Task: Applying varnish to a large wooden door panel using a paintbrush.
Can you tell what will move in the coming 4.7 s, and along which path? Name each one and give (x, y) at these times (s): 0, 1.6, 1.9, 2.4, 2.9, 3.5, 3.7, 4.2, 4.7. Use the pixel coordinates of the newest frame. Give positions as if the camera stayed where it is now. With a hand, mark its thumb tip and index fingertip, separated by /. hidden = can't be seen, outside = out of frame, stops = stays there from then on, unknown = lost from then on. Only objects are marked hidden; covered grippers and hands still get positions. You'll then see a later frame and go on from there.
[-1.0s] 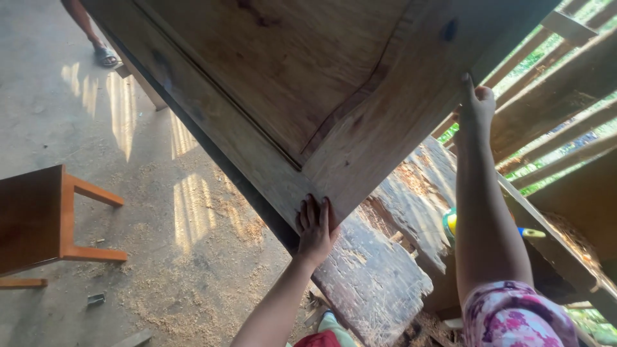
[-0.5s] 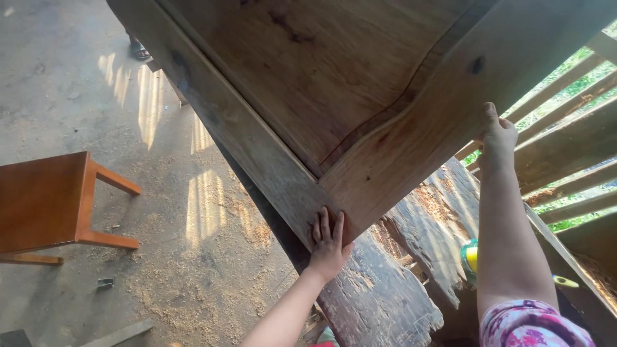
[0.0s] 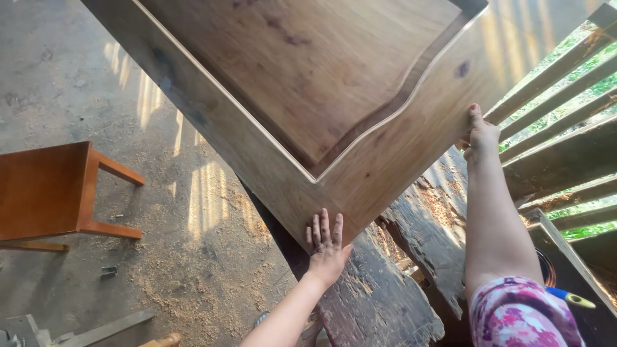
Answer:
large wooden door panel: (313, 77) (307, 104) (307, 104) (307, 104) (307, 104) (306, 102) (300, 96) (266, 72) (253, 74)
left hand: (353, 247)/(337, 215) outside outside outside outside (339, 319)/(339, 288) (342, 263)/(340, 233) (341, 230)/(339, 210) (335, 221)/(338, 214)
right hand: (475, 102)/(467, 119) outside outside outside outside outside (354, 315)/(364, 306) (356, 250)/(378, 245) (352, 275)/(372, 271)

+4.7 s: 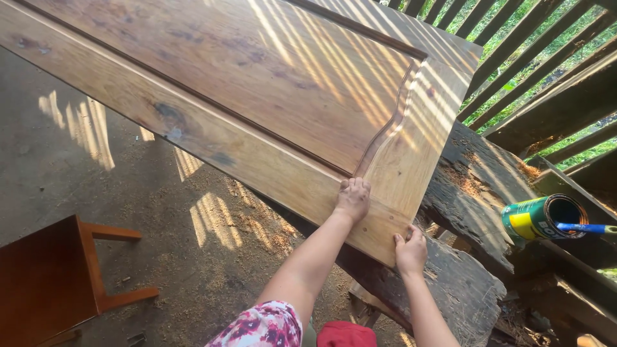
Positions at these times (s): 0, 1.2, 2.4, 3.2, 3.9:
large wooden door panel: (241, 87) (261, 74) (303, 84) (305, 94) (305, 94)
green and yellow varnish can: (542, 219) (542, 219) (542, 219) (520, 165) (453, 131)
blue-handled paintbrush: (586, 228) (586, 228) (586, 228) (568, 162) (483, 119)
left hand: (364, 194)/(365, 187) (358, 193)/(352, 187) (369, 211)/(363, 204) (267, 271)/(265, 254) (266, 209)/(263, 207)
right hand: (396, 235)/(411, 226) (389, 253)/(395, 252) (497, 187)/(551, 201) (510, 157)/(575, 165) (419, 143)/(476, 121)

